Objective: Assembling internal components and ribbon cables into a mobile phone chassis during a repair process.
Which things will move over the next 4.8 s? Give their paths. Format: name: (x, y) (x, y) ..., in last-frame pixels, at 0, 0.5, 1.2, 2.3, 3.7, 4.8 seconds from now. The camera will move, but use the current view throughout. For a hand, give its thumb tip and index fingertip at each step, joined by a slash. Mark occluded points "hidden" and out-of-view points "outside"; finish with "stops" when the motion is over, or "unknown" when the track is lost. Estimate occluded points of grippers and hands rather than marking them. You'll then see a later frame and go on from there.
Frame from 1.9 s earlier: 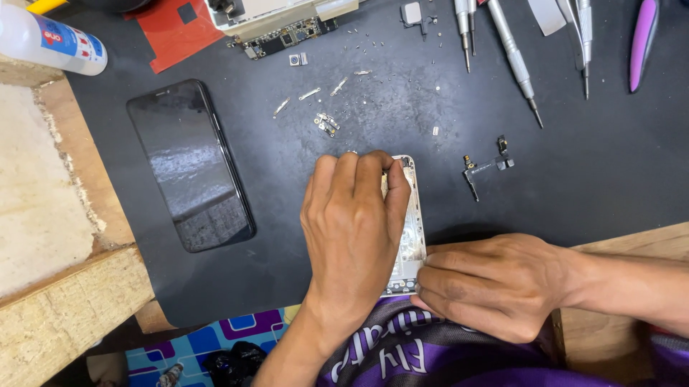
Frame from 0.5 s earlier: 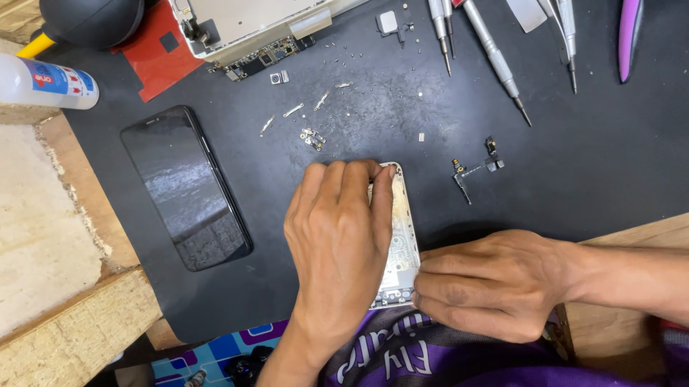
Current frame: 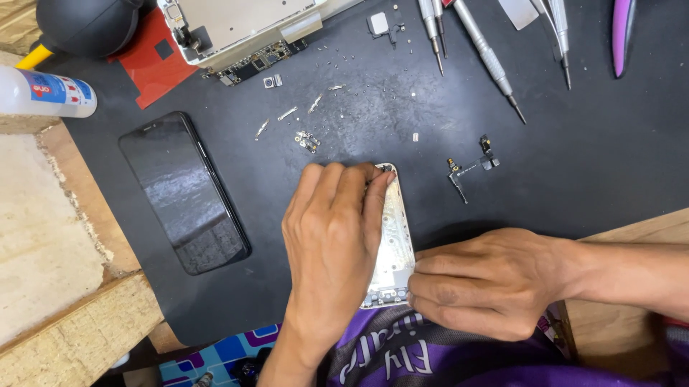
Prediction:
silver phone chassis: (388, 239) (386, 236) (386, 232) (373, 231) (372, 235) (367, 240)
left hand: (388, 174)/(373, 183) (386, 172)/(374, 177) (384, 165)/(372, 172) (415, 208)/(413, 213) (316, 189)/(318, 169) (323, 238)/(313, 216)
right hand: (424, 306)/(421, 299) (427, 304)/(422, 299) (425, 300)/(424, 295) (423, 225)/(435, 208) (440, 304)/(421, 290) (362, 230)/(366, 217)

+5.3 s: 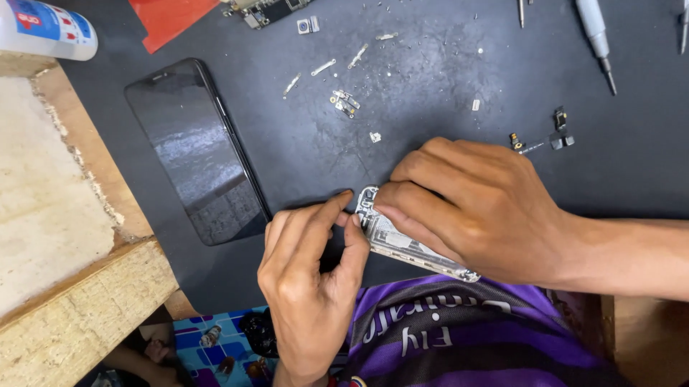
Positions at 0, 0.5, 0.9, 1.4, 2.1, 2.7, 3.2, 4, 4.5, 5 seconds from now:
silver phone chassis: (415, 236) (404, 236) (403, 235) (403, 235) (400, 234) (398, 234) (394, 235) (386, 237) (383, 240) (379, 238)
left hand: (352, 217)/(350, 198) (348, 213)/(352, 202) (349, 213)/(352, 199) (349, 215)/(353, 201) (350, 215)/(354, 204) (348, 215)/(353, 204) (345, 215)/(352, 206) (343, 213)/(348, 210) (348, 204)/(345, 197) (345, 206)/(344, 198)
right hand: (375, 200)/(389, 196) (365, 195)/(382, 191) (366, 194)/(379, 190) (365, 189)/(384, 192) (367, 195)/(380, 196) (369, 193)/(378, 195) (362, 199)/(377, 198) (358, 197)/(383, 201) (362, 200)/(379, 202) (357, 198)/(381, 201)

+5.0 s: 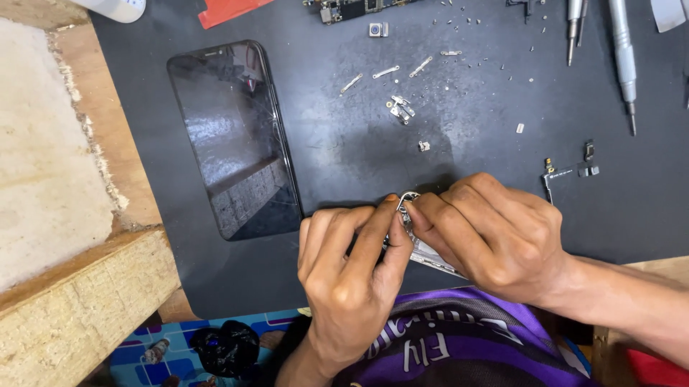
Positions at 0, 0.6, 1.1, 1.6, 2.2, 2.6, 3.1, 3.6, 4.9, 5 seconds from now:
left hand: (396, 209)/(397, 202) (396, 212)/(396, 212) (397, 211)/(398, 214) (396, 210)/(397, 216) (398, 210)/(399, 216) (400, 209)/(401, 212) (400, 210)/(401, 213) (400, 209)/(402, 213) (404, 200)/(397, 198) (403, 198)/(396, 196)
right hand: (410, 203)/(430, 208) (410, 203)/(435, 214) (414, 199)/(431, 211) (409, 205)/(423, 203) (420, 209)/(420, 204) (419, 214)/(419, 198) (415, 209)/(423, 197) (415, 206)/(431, 201) stops

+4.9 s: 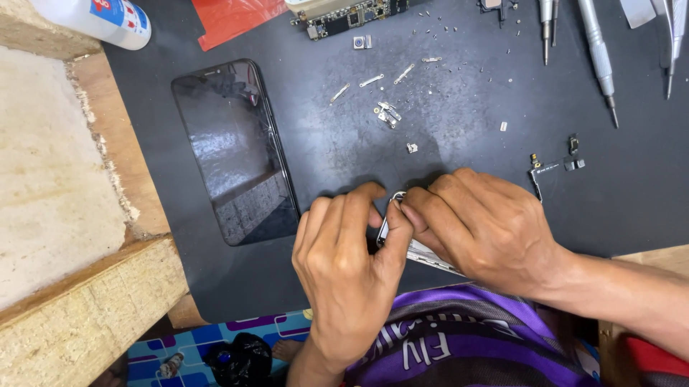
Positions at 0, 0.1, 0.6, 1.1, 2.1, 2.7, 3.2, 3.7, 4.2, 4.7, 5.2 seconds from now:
silver phone chassis: (431, 241) (433, 241) (457, 232) (464, 233) (456, 230) (455, 230) (455, 230) (458, 233) (461, 231) (460, 227) (470, 228)
left hand: (391, 200)/(385, 198) (390, 198)/(384, 196) (389, 197)/(392, 200) (409, 227)/(398, 219) (430, 260)/(400, 202) (429, 259)/(399, 203) (430, 258)/(400, 202) (410, 233)/(412, 233) (406, 222)/(406, 219) (440, 257)/(404, 186) (441, 260)/(391, 203)
right hand: (404, 206)/(418, 201) (407, 207)/(419, 202) (615, 79)/(616, 72) (453, 212)/(454, 192) (432, 217)/(411, 204) (422, 222)/(417, 207) (418, 211)/(430, 211) (424, 237)/(425, 218) (422, 225)/(428, 211) (427, 209)/(445, 211) (428, 196)/(441, 202)

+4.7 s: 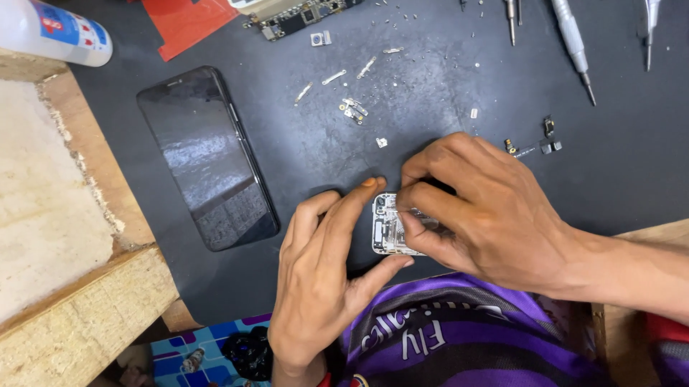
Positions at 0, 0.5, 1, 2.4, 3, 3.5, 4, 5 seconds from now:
silver phone chassis: (431, 224) (441, 223) (439, 222) (445, 215) (458, 210) (451, 213) (446, 215) (441, 219)
left hand: (414, 254)/(371, 185) (417, 256)/(358, 204) (417, 262)/(346, 215) (422, 259)/(351, 221) (419, 249)/(357, 228) (415, 249)/(352, 227) stops
right hand: (396, 207)/(415, 207) (398, 194)/(411, 198) (396, 188)/(412, 196) (401, 178)/(413, 191) (409, 181)/(411, 196) (392, 192)/(407, 200) (392, 196)/(403, 200) (388, 200)/(403, 203)

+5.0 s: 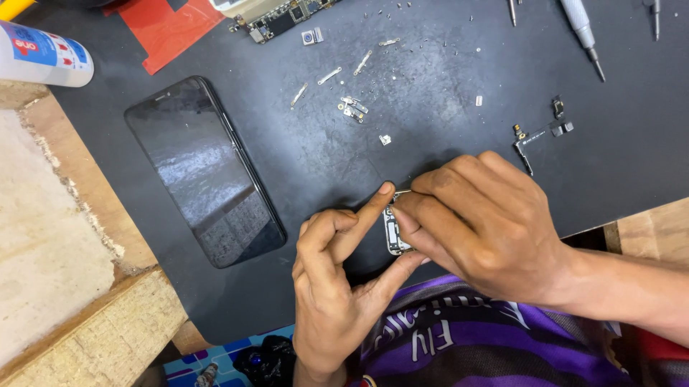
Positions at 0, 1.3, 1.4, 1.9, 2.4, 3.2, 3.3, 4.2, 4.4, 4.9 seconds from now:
left hand: (427, 250)/(358, 229) (426, 253)/(357, 209) (426, 253)/(358, 210) (427, 254)/(359, 228) (422, 252)/(359, 230) (425, 253)/(359, 232) (426, 253)/(359, 230) (431, 263)/(354, 235) stops
right hand: (394, 202)/(411, 205) (402, 207)/(409, 199) (404, 205)/(409, 198) (400, 205)/(405, 196) (397, 203)/(408, 202) (398, 211)/(401, 202) (400, 207)/(401, 198) (448, 212)/(449, 203) (443, 209)/(449, 201) (411, 200)/(428, 195)

